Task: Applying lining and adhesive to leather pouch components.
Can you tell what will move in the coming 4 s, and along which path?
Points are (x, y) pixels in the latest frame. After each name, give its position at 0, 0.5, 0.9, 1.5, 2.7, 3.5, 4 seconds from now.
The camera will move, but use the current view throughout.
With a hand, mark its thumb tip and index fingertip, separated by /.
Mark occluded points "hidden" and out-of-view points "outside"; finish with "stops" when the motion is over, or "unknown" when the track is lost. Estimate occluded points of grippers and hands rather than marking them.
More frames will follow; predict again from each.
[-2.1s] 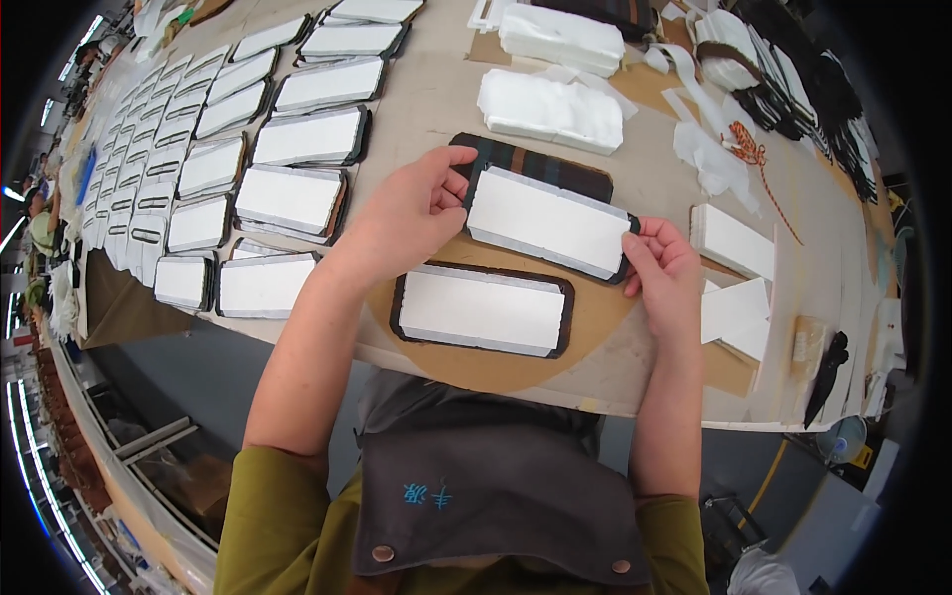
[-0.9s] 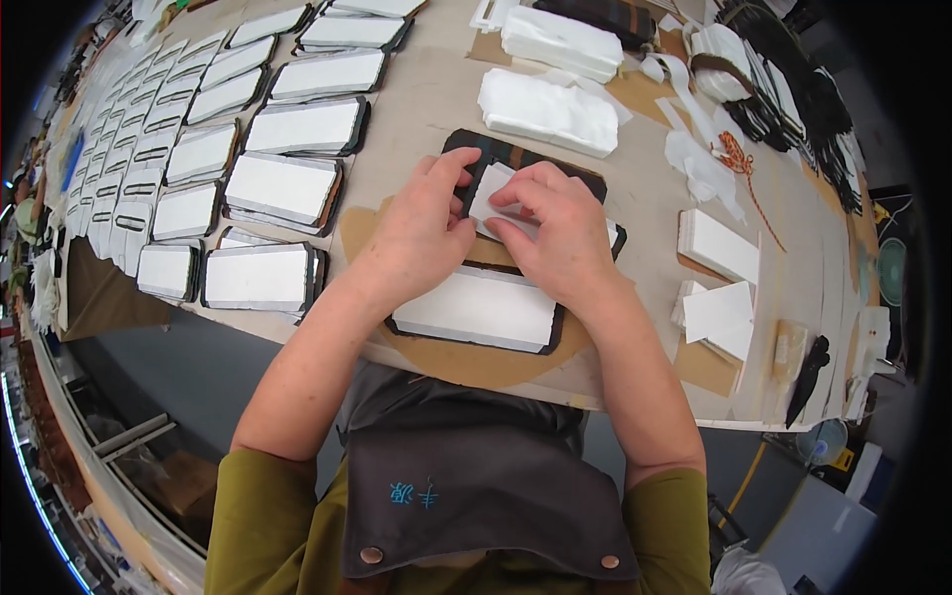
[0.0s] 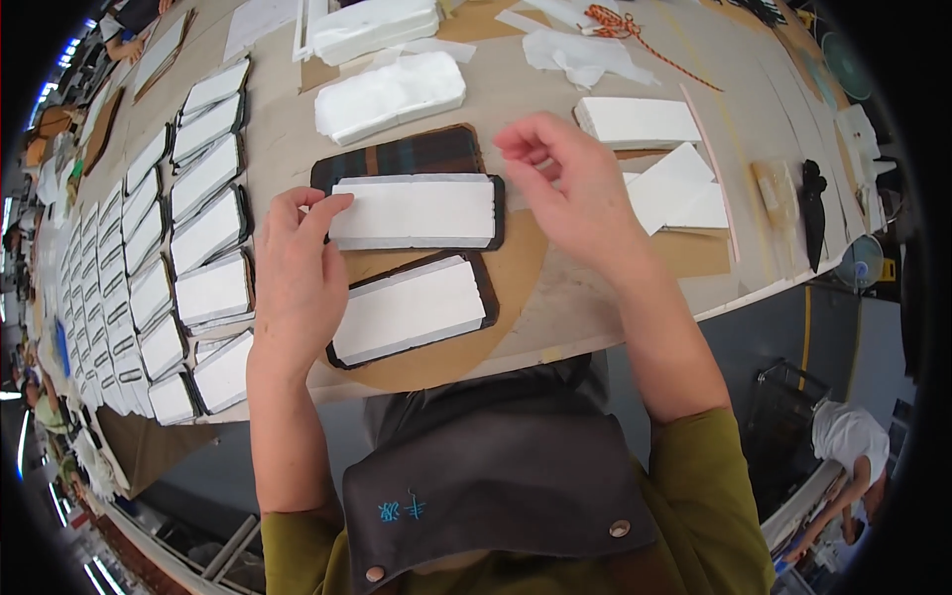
left hand: (322, 247)/(342, 202) (452, 227)/(458, 214) (461, 231)/(464, 224) (448, 218)/(438, 219) (448, 207)/(453, 185) (454, 223)/(469, 202) (446, 212)/(451, 190)
right hand: (510, 166)/(506, 145) (508, 230)/(505, 202) (502, 225)/(501, 199) (477, 221)/(473, 187) (506, 215)/(500, 192) (507, 206)/(503, 181) (485, 212)/(495, 196)

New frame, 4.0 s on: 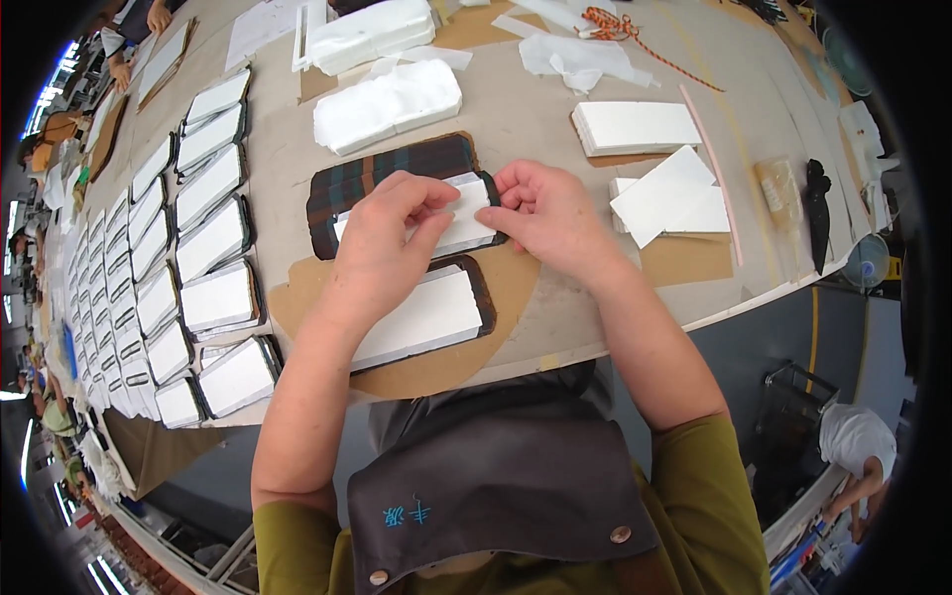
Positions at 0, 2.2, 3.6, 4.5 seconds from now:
plaid pouch panel with white lining: (419, 222) (592, 289) (588, 291) (609, 283)
left hand: (444, 219)/(448, 197) (623, 304)/(636, 279) (602, 332)/(625, 292) (613, 332)/(604, 271)
right hand: (483, 218)/(493, 202) (660, 304)/(662, 296) (651, 285)/(667, 270) (647, 296)/(651, 267)

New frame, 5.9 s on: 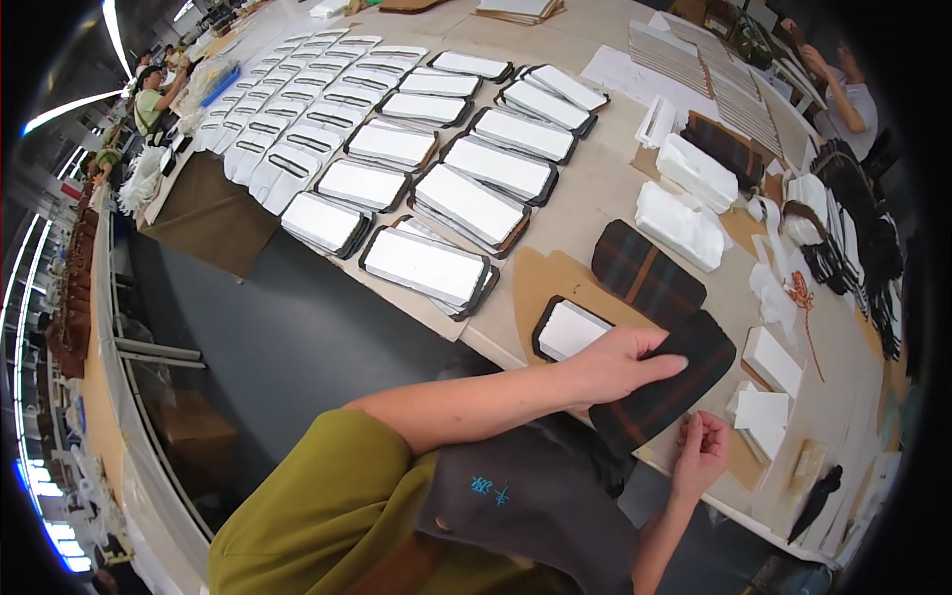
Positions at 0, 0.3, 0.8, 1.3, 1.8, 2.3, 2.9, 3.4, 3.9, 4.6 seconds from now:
plaid pouch panel with white lining: (663, 382) (650, 331) (296, 122) (311, 122) (311, 208) (328, 222) stops
plaid pouch panel with white lining: (574, 330) (574, 330) (574, 330) (574, 330) (574, 330) (574, 330) (574, 330) (591, 357) (592, 354) (589, 349)
left hand: (681, 358)/(680, 370) (657, 280)/(672, 288) (284, 128)/(280, 108) (299, 133)/(302, 115) (287, 217)/(307, 194) (303, 235)/(329, 214) (596, 395)/(620, 368) (606, 399)/(623, 367) (608, 397)/(618, 366) (600, 389)/(606, 368)
right hand: (695, 416)/(695, 416) (693, 417)/(692, 417) (691, 423)/(690, 424) (696, 438)/(699, 439) (696, 432)/(697, 436) (693, 438)/(695, 441) (655, 391)/(653, 386) (647, 388)/(647, 395) (647, 370)/(647, 387) (647, 380)/(645, 386)

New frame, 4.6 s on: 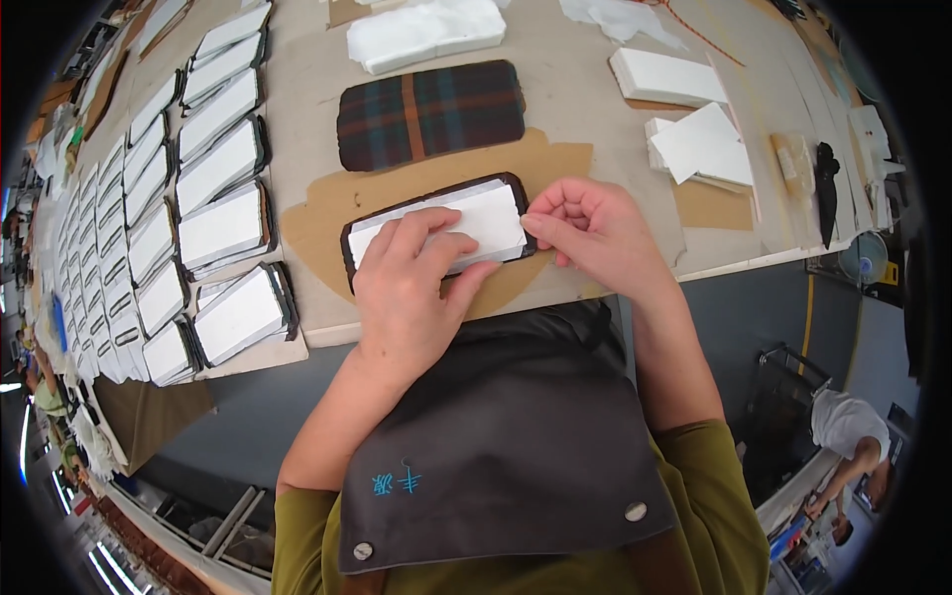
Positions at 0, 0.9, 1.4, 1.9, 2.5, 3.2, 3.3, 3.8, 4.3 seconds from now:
left hand: (480, 269)/(462, 246) (483, 268)/(469, 249) (447, 249)/(443, 250) (450, 256)/(455, 248) (458, 264)/(460, 252) (462, 265)/(461, 254) (462, 265)/(461, 254) (461, 266)/(463, 257) (457, 267)/(452, 242)
right hand: (523, 218)/(530, 222) (513, 212)/(524, 225) (490, 202)/(494, 202) (486, 212)/(497, 213) unknown

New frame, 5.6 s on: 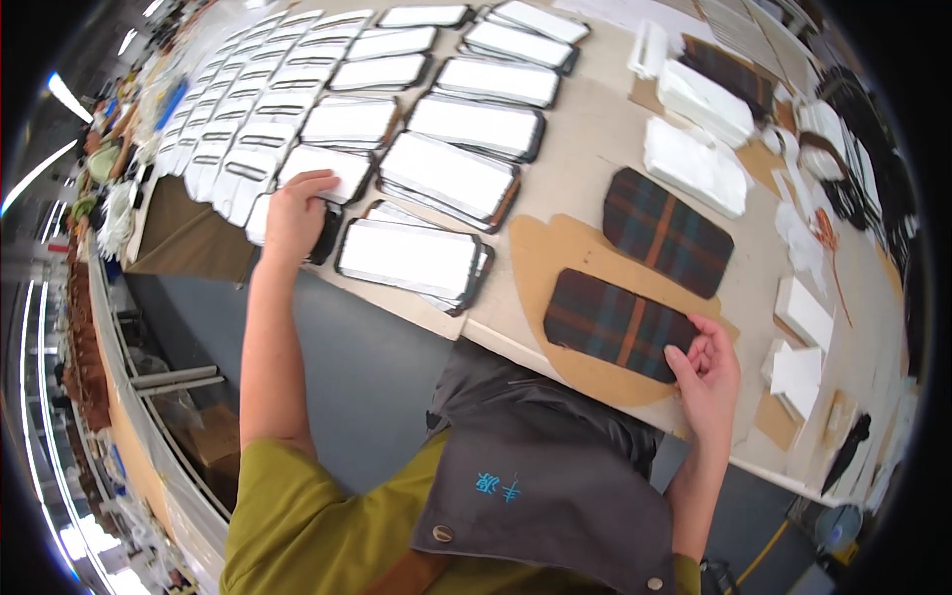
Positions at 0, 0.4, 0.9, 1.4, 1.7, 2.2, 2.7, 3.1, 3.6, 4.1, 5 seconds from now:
loose stack of white cards: (794, 378) (794, 378) (794, 372) (788, 361) (785, 367) (795, 379) (796, 380) (798, 384) (803, 389) (805, 390) (812, 392)
translucent glue squeeze bottle: (837, 415) (837, 415) (837, 415) (837, 415) (837, 415) (837, 415) (837, 415) (837, 415) (837, 415) (837, 415) (877, 386)
left hand: (310, 198)/(331, 180) (547, 317)/(581, 293) (602, 360)/(630, 337) (780, 370)/(788, 319) (776, 363)/(781, 324) (768, 370)/(792, 341) (759, 362)/(788, 328) (757, 365)/(791, 334) (758, 371)/(791, 340) (757, 374)/(790, 349) (799, 361)/(801, 319)
right hand: (668, 351)/(687, 321) (703, 372)/(724, 341) (791, 399)/(810, 355) (772, 390)/(783, 334) (773, 390)/(787, 336) (782, 398)/(798, 357) (784, 405)/(807, 362) (781, 407)/(800, 364) (788, 423)/(820, 385) (797, 410)/(814, 389) (872, 379)/(879, 365)

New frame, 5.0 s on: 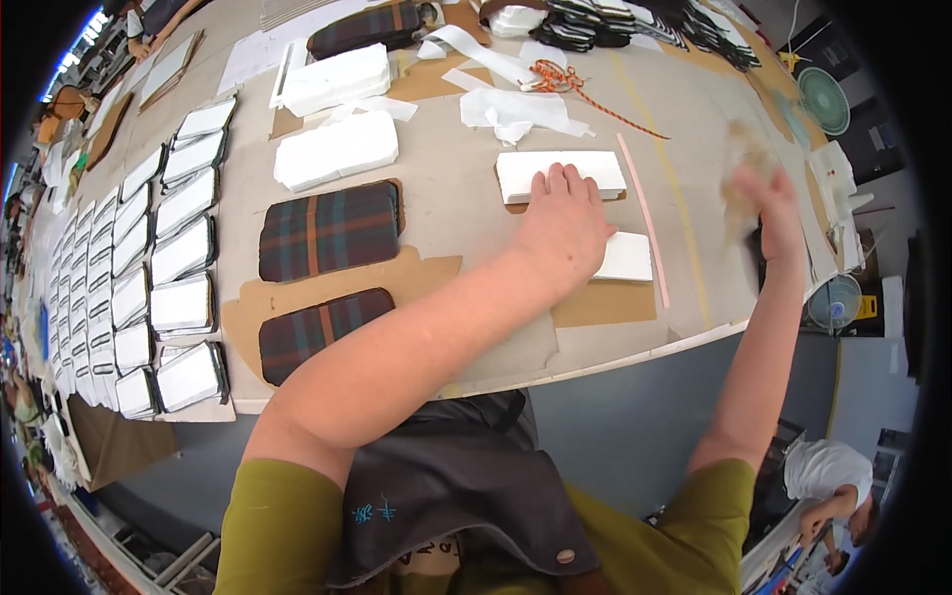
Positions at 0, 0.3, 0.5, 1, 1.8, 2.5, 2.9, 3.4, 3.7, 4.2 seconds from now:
translucent glue squeeze bottle: (748, 176) (707, 95) (621, 71) (595, 79) (627, 65) (596, 74) (602, 83) (601, 97) (627, 77) (646, 91)
right hand: (732, 173)/(736, 154) (720, 105)/(711, 72) (599, 67)/(605, 51) (575, 72)/(586, 60) (632, 67)/(621, 46) (570, 77)/(584, 61) (578, 82)/(588, 70) (581, 101)/(587, 82) (608, 74)/(612, 62) (613, 90)/(639, 75)

